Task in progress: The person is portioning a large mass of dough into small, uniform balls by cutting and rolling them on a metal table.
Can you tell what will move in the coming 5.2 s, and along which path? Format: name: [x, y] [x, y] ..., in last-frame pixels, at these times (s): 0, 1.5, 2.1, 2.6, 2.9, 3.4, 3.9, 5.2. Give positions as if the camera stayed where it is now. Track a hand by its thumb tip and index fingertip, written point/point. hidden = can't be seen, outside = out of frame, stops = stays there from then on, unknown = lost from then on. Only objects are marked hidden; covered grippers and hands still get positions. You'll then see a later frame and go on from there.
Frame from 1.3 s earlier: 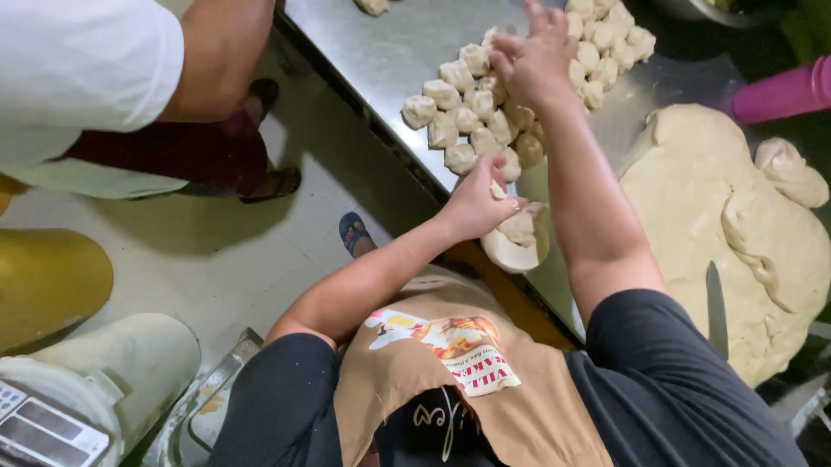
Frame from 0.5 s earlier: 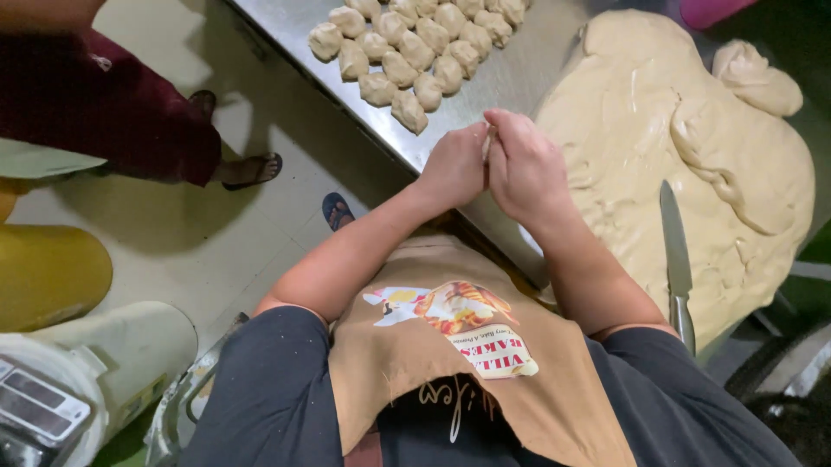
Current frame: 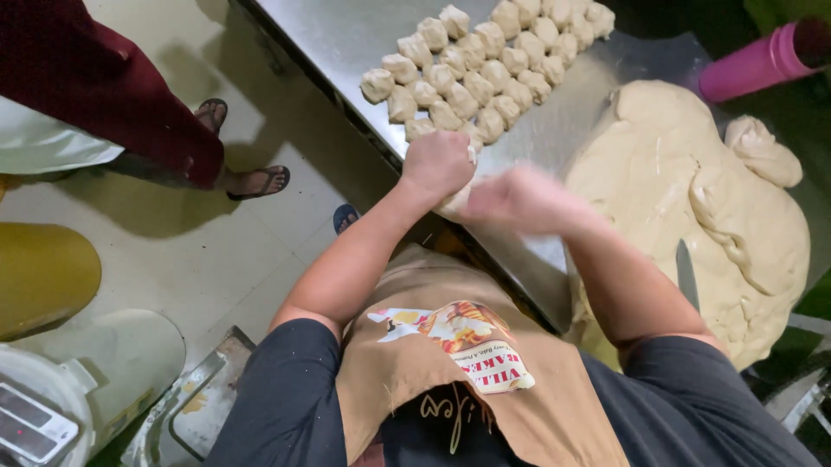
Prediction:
hand-sized lump of dough: [457, 195] [481, 194] [435, 181] [469, 193] [494, 212] [376, 172] [313, 119] [346, 80]
small dough ball: hidden [505, 163] outside outside outside outside outside hidden
left hand: [466, 156]/[458, 157] [475, 172]/[469, 177] [447, 160]/[416, 172] [475, 187]/[436, 105] [505, 219]/[503, 211] [392, 144]/[383, 152] [345, 130]/[318, 99] [374, 48]/[335, 57]
right hand: [480, 210]/[471, 208] [501, 162]/[519, 172] outside [467, 169]/[460, 155] [525, 199]/[510, 174] [406, 204]/[400, 208] outside outside

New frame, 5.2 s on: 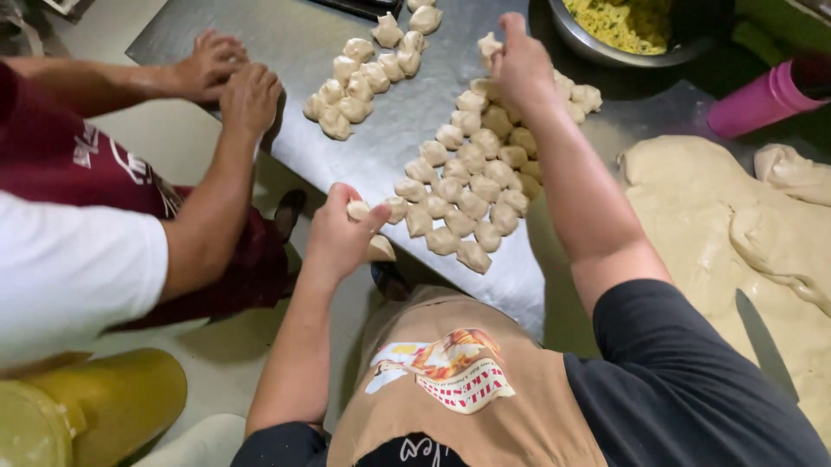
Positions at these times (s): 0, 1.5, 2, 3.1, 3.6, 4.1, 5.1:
hand-sized lump of dough: [370, 233] [391, 129] [428, 161] [372, 166] [434, 163] [390, 132] [422, 150]
small dough ball: hidden [506, 41] [499, 56] hidden hidden hidden hidden
left hand: [388, 206]/[357, 214] [433, 131]/[381, 133] [434, 176]/[417, 95] [393, 161]/[370, 152] [437, 187]/[439, 149] [387, 131]/[379, 136] [431, 169]/[406, 92]
right hand: [501, 51]/[501, 25] [510, 53]/[529, 9] [422, 168]/[423, 130] [466, 44]/[473, 41] [459, 168]/[440, 148] [397, 211]/[405, 227] [426, 145]/[420, 134]

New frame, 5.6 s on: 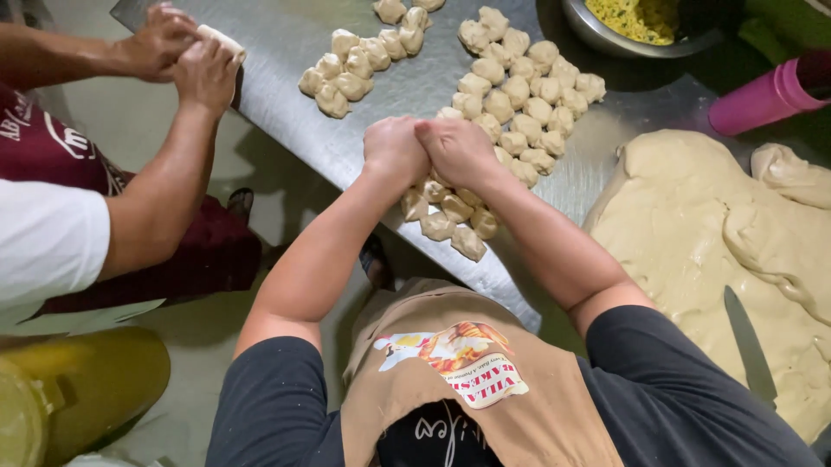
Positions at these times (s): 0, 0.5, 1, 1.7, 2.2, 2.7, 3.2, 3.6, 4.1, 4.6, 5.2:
steel kitchen knife: [749, 348] [749, 348] [749, 348] [749, 348] [749, 348] [749, 348] [749, 348] [758, 370] [694, 344] [692, 131] [587, 348]
hand-sized lump of dough: [387, 134] [342, 137] [451, 205] hidden hidden [483, 177] [447, 88] hidden hidden hidden hidden
left hand: [425, 137]/[420, 147] [380, 140]/[342, 145] [460, 226]/[474, 176] [278, 268]/[268, 264] [328, 238]/[314, 237] [482, 185]/[492, 161] [451, 93]/[460, 81] [599, 298]/[569, 242] [655, 205]/[670, 176] [631, 175]/[639, 173] [573, 270]/[588, 248]
right hand: [414, 124]/[424, 145] [452, 49]/[467, 44] [515, 237]/[506, 233] [216, 309]/[209, 284] [370, 364]/[347, 349] [508, 210]/[556, 174] [754, 394]/[784, 391] [760, 428]/[781, 433] [665, 387]/[661, 385] [668, 185]/[698, 150] [574, 447]/[593, 397]

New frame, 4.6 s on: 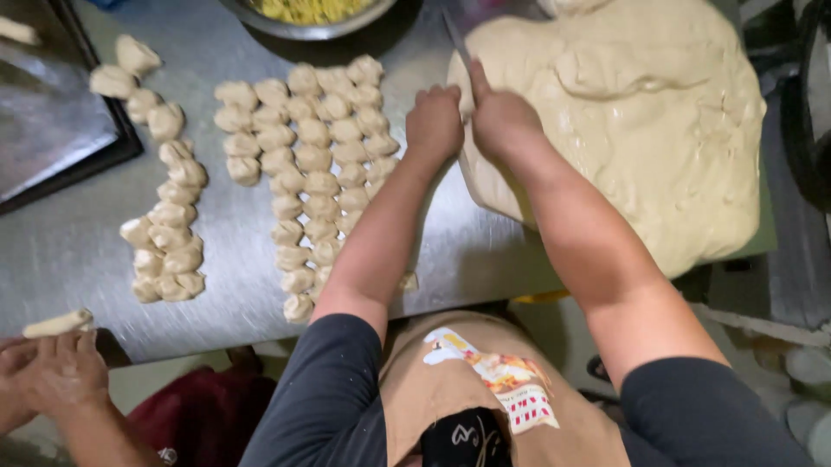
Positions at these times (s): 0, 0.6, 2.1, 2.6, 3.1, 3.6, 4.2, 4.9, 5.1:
steel kitchen knife: [457, 42] [541, 270] [660, 150] stops
thick strip of dough: hidden [497, 232] [510, 266] [501, 286] [463, 269] [439, 300] [441, 331] [412, 330] [415, 349]
small dough ball: hidden hidden hidden hidden hidden hidden hidden [264, 271] [253, 232]
left hand: [450, 113]/[455, 104] [478, 229]/[474, 200] [512, 285]/[493, 236] [535, 297]/[522, 250] [436, 203]/[435, 212] [419, 287]/[381, 292] [418, 305]/[378, 289] [369, 310]/[350, 310] [353, 340]/[345, 323]
right hand: [477, 109]/[473, 58] [594, 361]/[575, 310] [525, 269]/[531, 235] [533, 288]/[524, 262] [409, 221]/[437, 203] [294, 201]/[242, 173] [416, 333]/[391, 340] [300, 275]/[295, 271] [255, 243]/[244, 225]

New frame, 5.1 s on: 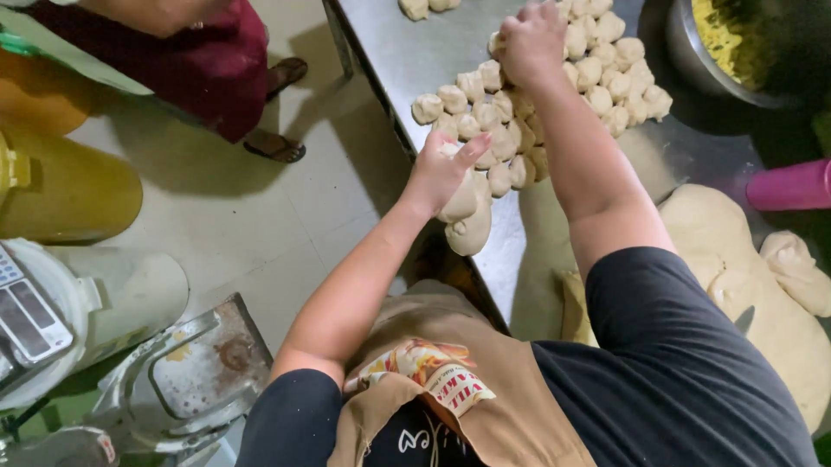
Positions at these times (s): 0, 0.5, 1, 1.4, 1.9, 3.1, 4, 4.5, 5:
thick strip of dough: [466, 210] [458, 233] [311, 189] [366, 158] hidden hidden [348, 138] [330, 145] [315, 151]
left hand: [487, 136]/[459, 143] [476, 216]/[470, 213] [387, 157]/[375, 162] [375, 155]/[351, 95] [397, 150]/[394, 141] [386, 158]/[384, 154] [359, 145]/[351, 56] [366, 164]/[363, 158] [339, 147]/[312, 167]
right hand: [489, 48]/[501, 34] [487, 210]/[467, 182] [382, 229]/[391, 231] [434, 79]/[445, 66] [364, 84]/[391, 121] [363, 116]/[372, 117] [358, 104]/[364, 101] [333, 109]/[361, 140] [408, 59]/[409, 50]

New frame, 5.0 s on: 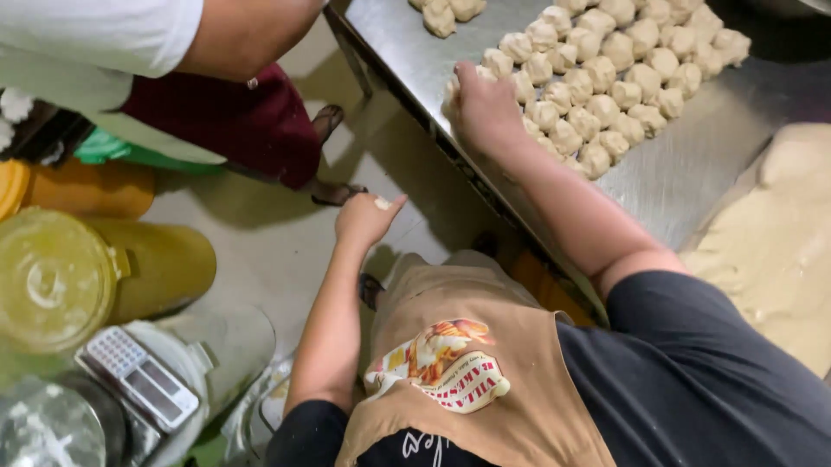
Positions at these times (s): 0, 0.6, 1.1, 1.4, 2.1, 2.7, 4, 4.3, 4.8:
thick strip of dough: [382, 205] [440, 285] [640, 435] [604, 398] [643, 363] [582, 385] [636, 330] [613, 273] [611, 277]
left hand: [405, 196]/[381, 219] [422, 313]/[430, 242] [481, 215]/[451, 144] [493, 154]/[466, 86] [553, 234]/[547, 180] [547, 286]/[556, 243] [515, 272]/[541, 237] [524, 275]/[541, 233] [523, 282]/[541, 236]
right hand: [457, 96]/[455, 86] [424, 297]/[427, 280] [618, 459]/[627, 414] [586, 424]/[594, 391] [627, 385]/[637, 376] [558, 407]/[571, 393] [601, 340]/[646, 331] [589, 280]/[625, 274] [586, 284]/[623, 274]

